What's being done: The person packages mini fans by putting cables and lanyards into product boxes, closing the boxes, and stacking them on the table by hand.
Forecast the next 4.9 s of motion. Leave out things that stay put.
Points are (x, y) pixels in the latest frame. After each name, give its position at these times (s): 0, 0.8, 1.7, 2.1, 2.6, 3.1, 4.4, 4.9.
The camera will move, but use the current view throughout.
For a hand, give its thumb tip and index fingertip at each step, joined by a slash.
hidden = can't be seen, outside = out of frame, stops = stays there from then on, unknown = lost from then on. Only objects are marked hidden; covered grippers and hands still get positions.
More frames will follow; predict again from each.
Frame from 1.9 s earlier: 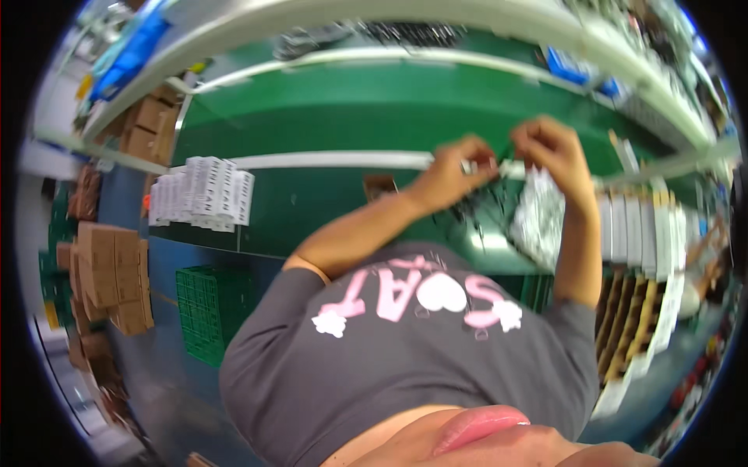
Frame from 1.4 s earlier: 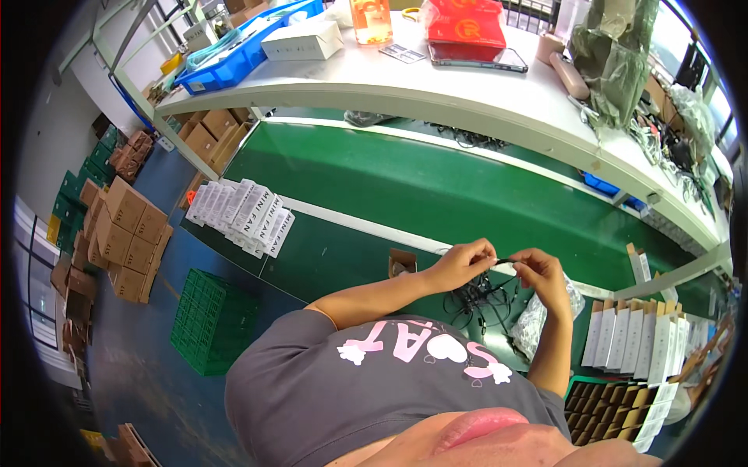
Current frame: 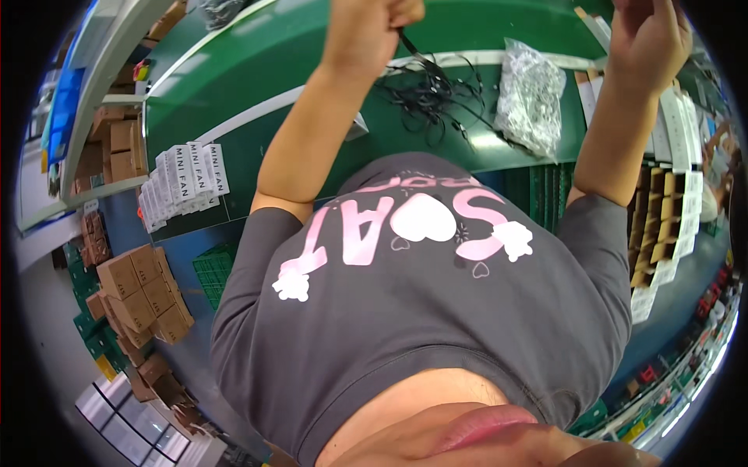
black lanyard: (409, 44) hidden (421, 80) (375, 107) (383, 109) (370, 121) hidden hidden
coiled white cable: hidden hidden (469, 76) (415, 98) (401, 106) (400, 112) (387, 129) (385, 128)
left hand: outside (451, 131)/(438, 143) (421, 90)/(428, 68) (386, 101)/(387, 100) (385, 111)/(380, 112) (378, 125)/(371, 119) (371, 137)/(372, 126) (372, 132)/(373, 123)

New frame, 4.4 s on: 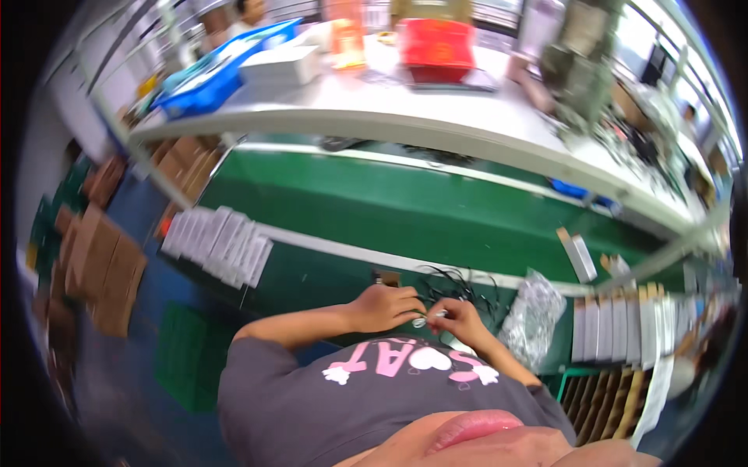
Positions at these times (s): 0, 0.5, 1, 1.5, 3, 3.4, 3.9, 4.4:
white mini fan box: (386, 279) (386, 279) (386, 279) (386, 279) hidden hidden (389, 288) (390, 295)
black lanyard: hidden hidden (415, 331) (407, 336) (431, 308) (427, 314) (401, 294) hidden
coiled white cable: (428, 319) (432, 319) (452, 312) (443, 307) (440, 306) (439, 311) (401, 293) hidden
left hand: (415, 320)/(420, 312) (421, 317)/(426, 312) (446, 311)/(450, 315) (435, 306)/(445, 309) (430, 316)/(423, 314) (421, 314)/(420, 310) (380, 271)/(373, 255) (391, 286)/(402, 274)
right hand: (430, 318)/(430, 317) (437, 320)/(435, 319) (456, 317)/(453, 304) (447, 308)/(446, 301) (436, 313)/(439, 307) (433, 324)/(430, 316) (408, 292)/(407, 281) (408, 292)/(400, 283)

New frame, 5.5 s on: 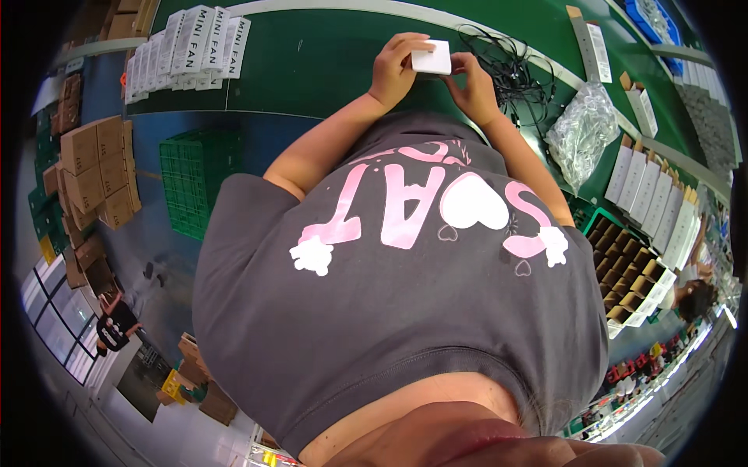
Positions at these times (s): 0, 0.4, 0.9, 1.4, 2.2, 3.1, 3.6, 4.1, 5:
white mini fan box: (430, 58) (430, 54) (430, 52) (431, 51) (169, 25) (181, 30) hidden hidden hidden
white mini fan box: (642, 107) (642, 107) (642, 107) (642, 107) (642, 107) (642, 107) (642, 107) (608, 58) (378, 51)
left hand: (419, 53)/(429, 41) (428, 69)/(437, 48) (430, 65)/(438, 40) (431, 82)/(417, 26) (183, 37)/(156, 49) (195, 18)/(179, 10) (455, 95)/(476, 76) (475, 96)/(481, 61) (385, 73)/(381, 54)
right hand: (445, 77)/(446, 53) (445, 74)/(454, 41) (442, 71)/(452, 39) (451, 77)/(447, 61) (405, 69)/(401, 68) (412, 64)/(409, 64) (599, 86)/(615, 80) (599, 63)/(612, 57) (543, 62)/(550, 58)

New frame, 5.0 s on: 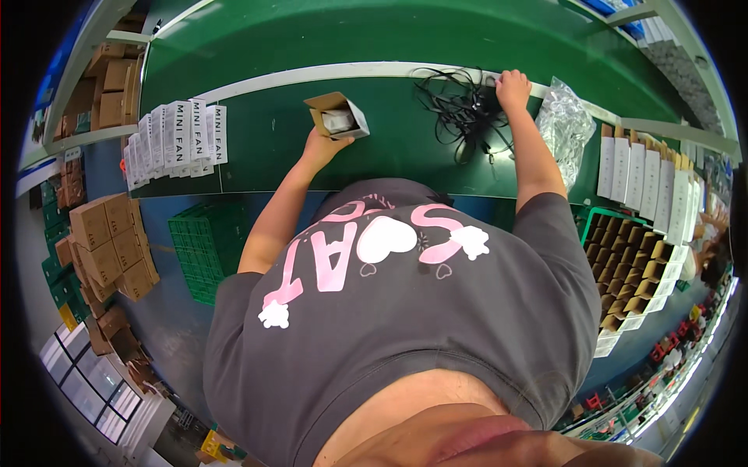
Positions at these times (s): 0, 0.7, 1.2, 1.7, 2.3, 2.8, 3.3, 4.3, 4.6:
black lanyard: (489, 89) (500, 87) (457, 143) (451, 174) (447, 166) (481, 142) (473, 116) (468, 125) (448, 124)
coiled white cable: hidden hidden hidden hidden (563, 159) (565, 138) (468, 122) (466, 113) (462, 121)
left hand: (352, 136)/(344, 118) (512, 145)/(500, 50) (446, 141)/(432, 150) (470, 177)/(459, 182) (467, 171)/(455, 175) (474, 147)/(485, 141) (463, 127)/(466, 92) (469, 149)/(458, 151) (439, 133)/(418, 129)
right hand: (503, 80)/(509, 73) (552, 102)/(544, 85) (580, 155)/(575, 147) (532, 129)/(536, 123) (559, 159)/(564, 153) (568, 143)/(566, 134) (481, 130)/(469, 103) (480, 124)/(483, 112) (463, 139)/(459, 129)

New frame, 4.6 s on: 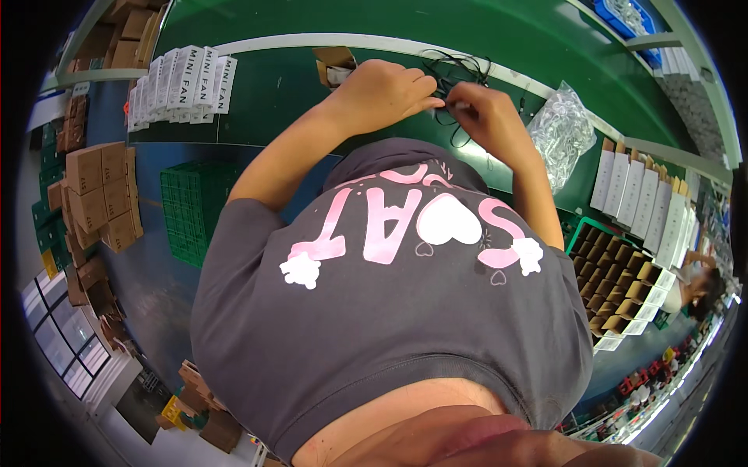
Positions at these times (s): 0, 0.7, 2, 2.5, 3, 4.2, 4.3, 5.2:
white mini fan box: (335, 67) (335, 67) (355, 80) (354, 77) (353, 83) (375, 94) (376, 88) (387, 90)
black lanyard: (444, 96) (438, 90) (352, 72) hidden hidden hidden hidden hidden
coiled white cable: (457, 90) (446, 107) (348, 75) hidden hidden hidden hidden hidden
left hand: (434, 102)/(413, 95) (435, 103)/(430, 108) (342, 80)/(351, 67) (357, 65)/(356, 57) (357, 79)/(355, 63) (360, 97)/(373, 86) (365, 99)/(375, 86) (385, 106)/(384, 80)
right hand: (458, 113)/(454, 102) (453, 110)/(447, 95) (365, 72)/(361, 61) (378, 81)/(366, 75) (375, 86)/(367, 69) (396, 105)/(396, 85) (396, 102)/(393, 76) (402, 103)/(400, 80)

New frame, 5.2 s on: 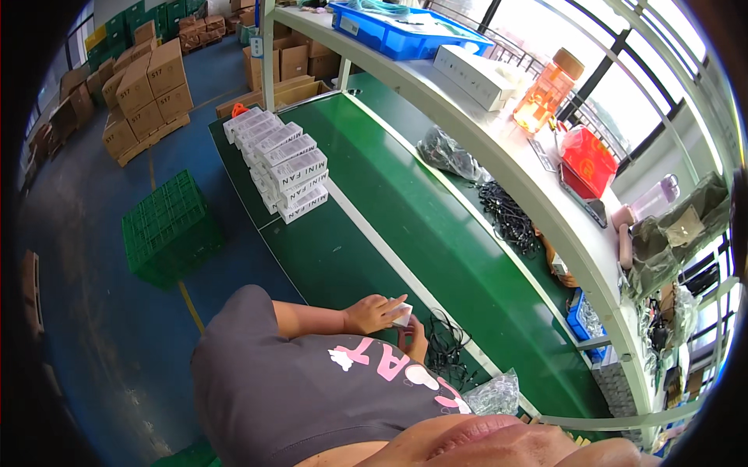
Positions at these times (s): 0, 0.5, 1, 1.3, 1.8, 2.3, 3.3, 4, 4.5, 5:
white mini fan box: (402, 315) (393, 297) (288, 135) (257, 121) (266, 120) (266, 120) hidden hidden hidden hidden
red plastic stool: hidden hidden (265, 340) (265, 340) (265, 340) (265, 340) (265, 340) (265, 340) (265, 340) (308, 426)
left hand: (391, 323)/(407, 309) (382, 322)/(384, 279) (287, 160)/(271, 131) (265, 133)/(259, 115) (300, 138)/(296, 118) (374, 327)/(397, 312) (410, 330)/(423, 310) (405, 330)/(420, 310) (412, 324)/(426, 306) (421, 331)/(429, 313)
right hand: (399, 328)/(411, 314) (392, 301)/(404, 291) (373, 315)/(375, 308) (395, 317)/(399, 312) (419, 265)/(425, 251) outside (476, 433)/(487, 433) (475, 431)/(488, 431) (482, 429)/(489, 430) (300, 432)/(303, 438)

